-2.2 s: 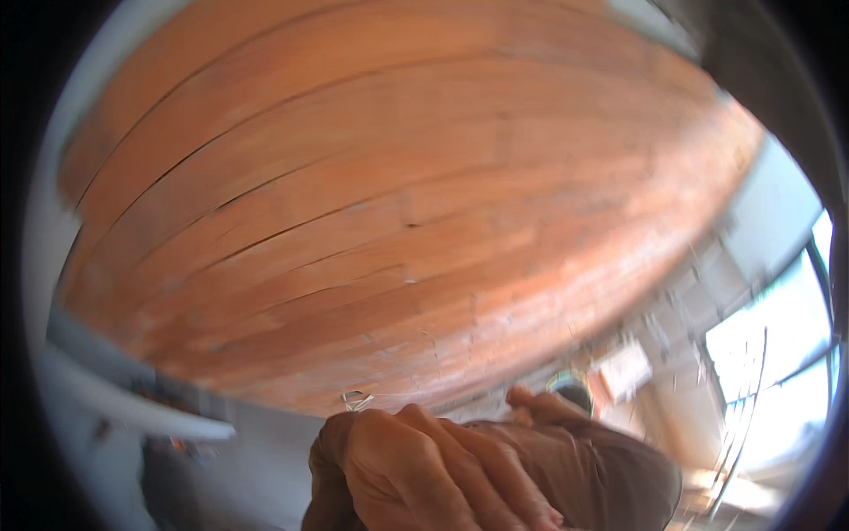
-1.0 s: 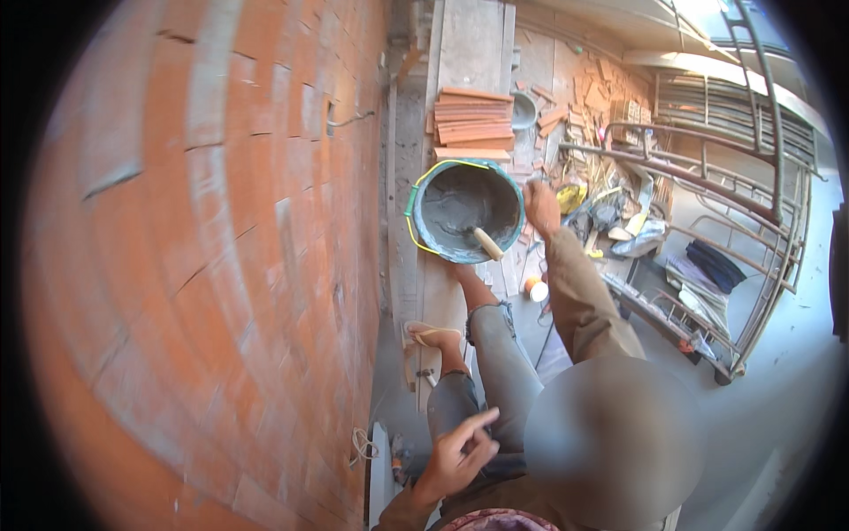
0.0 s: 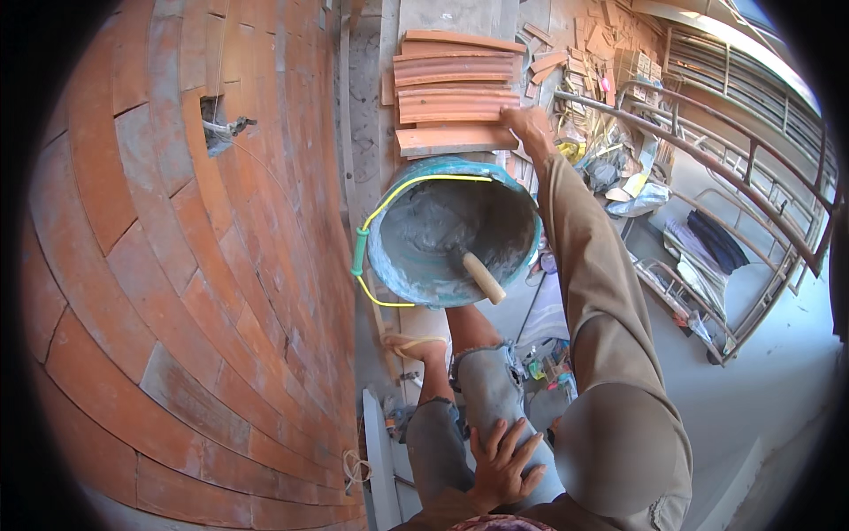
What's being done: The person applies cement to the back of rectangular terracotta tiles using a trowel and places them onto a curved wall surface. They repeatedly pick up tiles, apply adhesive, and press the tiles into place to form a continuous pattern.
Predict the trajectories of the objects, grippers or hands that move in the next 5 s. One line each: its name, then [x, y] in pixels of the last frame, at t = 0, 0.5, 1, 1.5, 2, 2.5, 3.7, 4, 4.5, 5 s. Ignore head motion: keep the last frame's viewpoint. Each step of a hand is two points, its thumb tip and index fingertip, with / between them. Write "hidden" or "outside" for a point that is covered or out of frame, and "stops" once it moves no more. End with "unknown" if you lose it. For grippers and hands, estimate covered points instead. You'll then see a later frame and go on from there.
terracotta tile: [455, 70] [445, 70] [503, 112] [421, 453] outside outside hidden hidden hidden hidden
left hand: [546, 465]/[540, 436] [545, 468]/[541, 439] [532, 448]/[523, 423] [370, 503]/[342, 483] outside outside unknown
right hand: [494, 109]/[508, 116] [458, 69]/[448, 48] [515, 109]/[489, 116] [434, 473]/[420, 467] outside outside/[427, 521] unknown

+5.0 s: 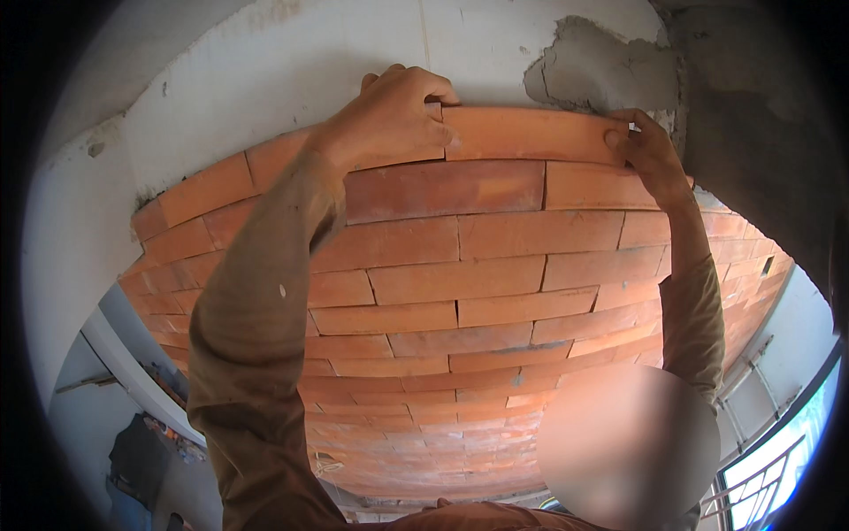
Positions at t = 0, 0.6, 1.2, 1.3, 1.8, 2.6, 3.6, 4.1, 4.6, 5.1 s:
terracotta tile: [536, 134] [567, 74] [594, 68] [554, 64] [536, 135] [538, 133] [544, 129] [551, 130] [540, 134] [488, 360]
left hand: [445, 140]/[436, 113] [505, 100]/[482, 88] [500, 24]/[476, 28] [433, 34]/[421, 34] [405, 199]/[401, 173] [444, 344]/[448, 328] [443, 515]/[457, 509] [438, 514]/[443, 502] [439, 510]/[439, 499] [449, 507]/[455, 491]
right hand: [609, 135]/[607, 123] [678, 55]/[678, 24] [605, 46]/[578, 19] [595, 72]/[581, 50] [567, 127]/[554, 113] [568, 124]/[553, 110] [569, 125]/[559, 117] [581, 123]/[568, 111] [569, 119]/[558, 106] [689, 179]/[687, 160]

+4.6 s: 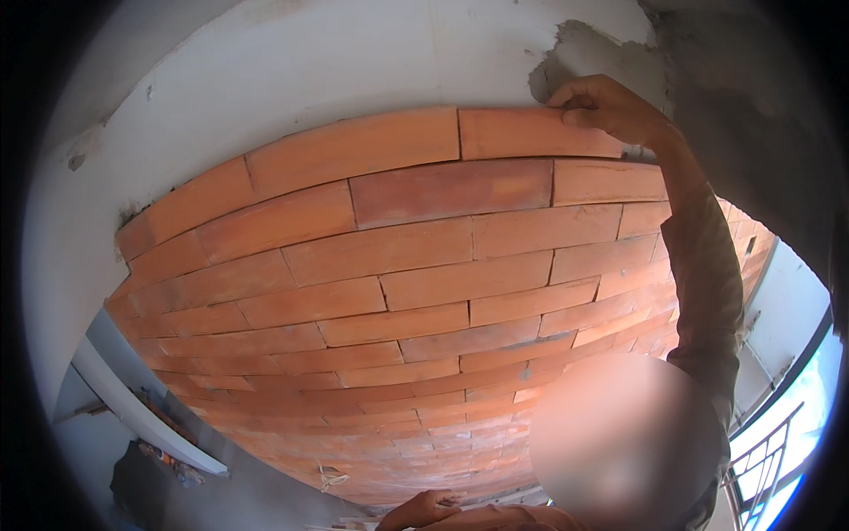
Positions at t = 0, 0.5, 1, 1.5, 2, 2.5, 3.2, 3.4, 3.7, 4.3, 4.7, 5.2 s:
terracotta tile: [541, 134] [501, 356] [464, 470] [535, 513] outside [601, 514] [585, 518] [585, 518] [585, 518] hidden hidden hidden
terracotta tile: hidden hidden hidden [613, 502] [613, 502] [613, 502] [613, 502] [613, 501] [623, 493] [638, 464] [613, 416] [605, 336]
left hand: [462, 510]/[459, 499] [472, 505]/[475, 489] [458, 530]/[467, 509] [432, 525]/[438, 516] [483, 522]/[486, 518] outside outside outside outside [530, 509]/[533, 503] [554, 428]/[553, 410] [543, 335]/[540, 300]
right hand: [569, 119]/[558, 107] [681, 172]/[678, 154] [481, 454]/[476, 453] [541, 523]/[547, 522] outside [604, 522]/[605, 525] [608, 529]/outside [609, 527]/outside [617, 520]/[613, 524] [644, 496]/[640, 497] [649, 444]/[645, 436] [676, 339]/[671, 319]

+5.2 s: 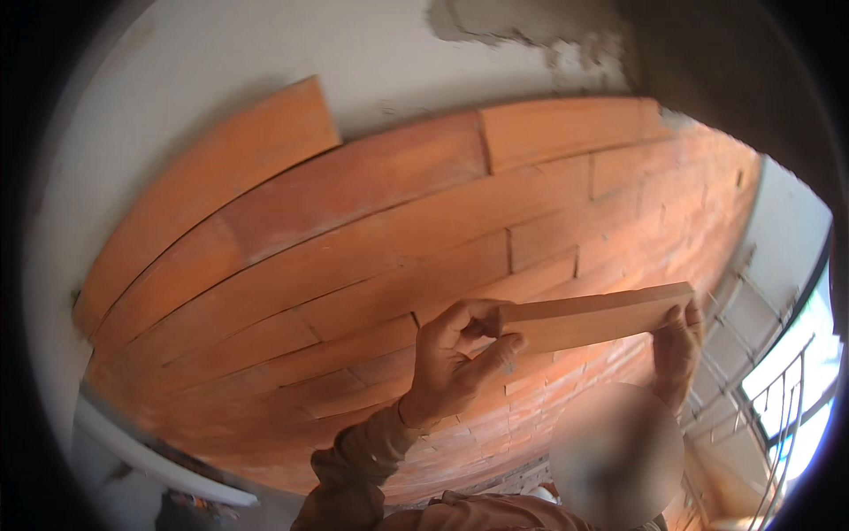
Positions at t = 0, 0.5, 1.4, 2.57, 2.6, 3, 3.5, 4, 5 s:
terracotta tile: [597, 319] [535, 76] [475, 98] [470, 99] [467, 101] [463, 97] [471, 93] [473, 91] [546, 83]
left hand: [517, 340]/[506, 296] [442, 57]/[415, 54] [348, 123]/[333, 85] [347, 110]/[331, 93] [344, 108]/[328, 93] [342, 96]/[329, 89] [344, 93]/[328, 89] [345, 100]/[335, 85] [423, 427]/[423, 390]
right hand: [682, 308]/[672, 284] [635, 66]/[621, 45] [569, 68]/[557, 64] [568, 74]/[559, 71] [568, 74]/[560, 71] [570, 88]/[567, 76] [571, 88]/[564, 68] [542, 63]/[548, 32] [619, 113]/[624, 96]

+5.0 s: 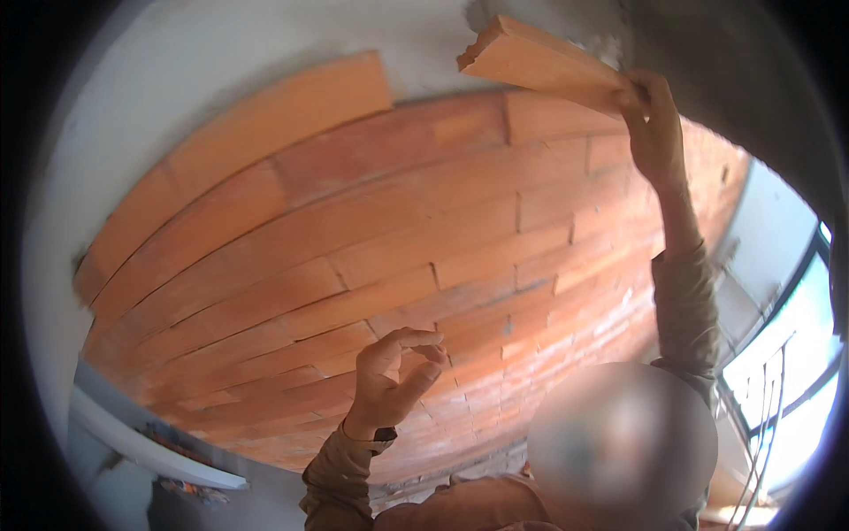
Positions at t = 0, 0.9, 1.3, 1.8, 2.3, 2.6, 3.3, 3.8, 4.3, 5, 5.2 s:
terracotta tile: [550, 68] [512, 457] [487, 467] [498, 468] [510, 465] [514, 464] [516, 464] [520, 461] [526, 456] [554, 445] [564, 444]
trowel with wooden handle: hidden [593, 445] [576, 467] [586, 475] [574, 447] [587, 463] [575, 462] [595, 458] [579, 450] stops
left hand: [442, 367]/[440, 334] [482, 452]/[484, 459] [478, 467]/[473, 469] [487, 470]/[484, 473] [499, 464]/[496, 469] [502, 466]/[500, 469] [505, 465]/[502, 470] [510, 465]/[507, 468] [517, 459]/[514, 462] [545, 451]/[542, 453] [554, 453]/[550, 453]
right hand: [617, 98]/[621, 84] [525, 467]/[529, 459] [566, 477]/[571, 479] [573, 487]/[574, 490] [559, 460]/[558, 463] [579, 474]/[580, 477] [568, 476]/[568, 475] [587, 466]/[588, 469] [570, 462]/[569, 465] [561, 481]/[562, 484] [554, 476]/[564, 476]

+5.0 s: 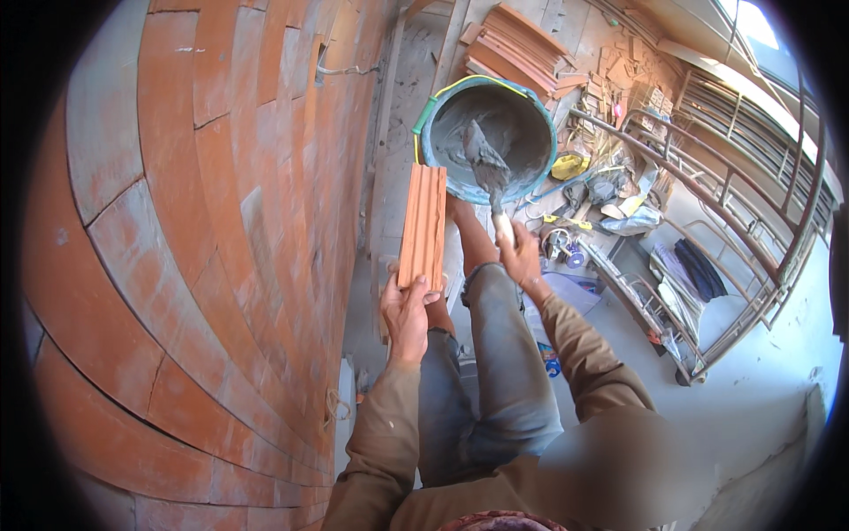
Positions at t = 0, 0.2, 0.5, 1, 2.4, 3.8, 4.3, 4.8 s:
terracotta tile: [423, 228] [439, 203] [459, 183] [443, 173] [423, 269] [464, 157] [461, 167] [446, 161]
trowel with wooden handle: [494, 189] [489, 204] [483, 199] [501, 219] [481, 145] [508, 268] [522, 212] [501, 259]
left hand: [421, 276]/[420, 268] [439, 257]/[433, 252] [455, 241]/[445, 226] [434, 219]/[433, 209] [415, 321]/[415, 310] [453, 209]/[447, 194] [432, 220]/[433, 205] [425, 213]/[420, 194]
right hand: [498, 233]/[501, 221] [480, 255]/[495, 229] [459, 260]/[486, 231] [486, 279]/[508, 249] [480, 160]/[486, 160] [514, 332]/[525, 294] [564, 254]/[536, 252] [552, 272]/[535, 289]

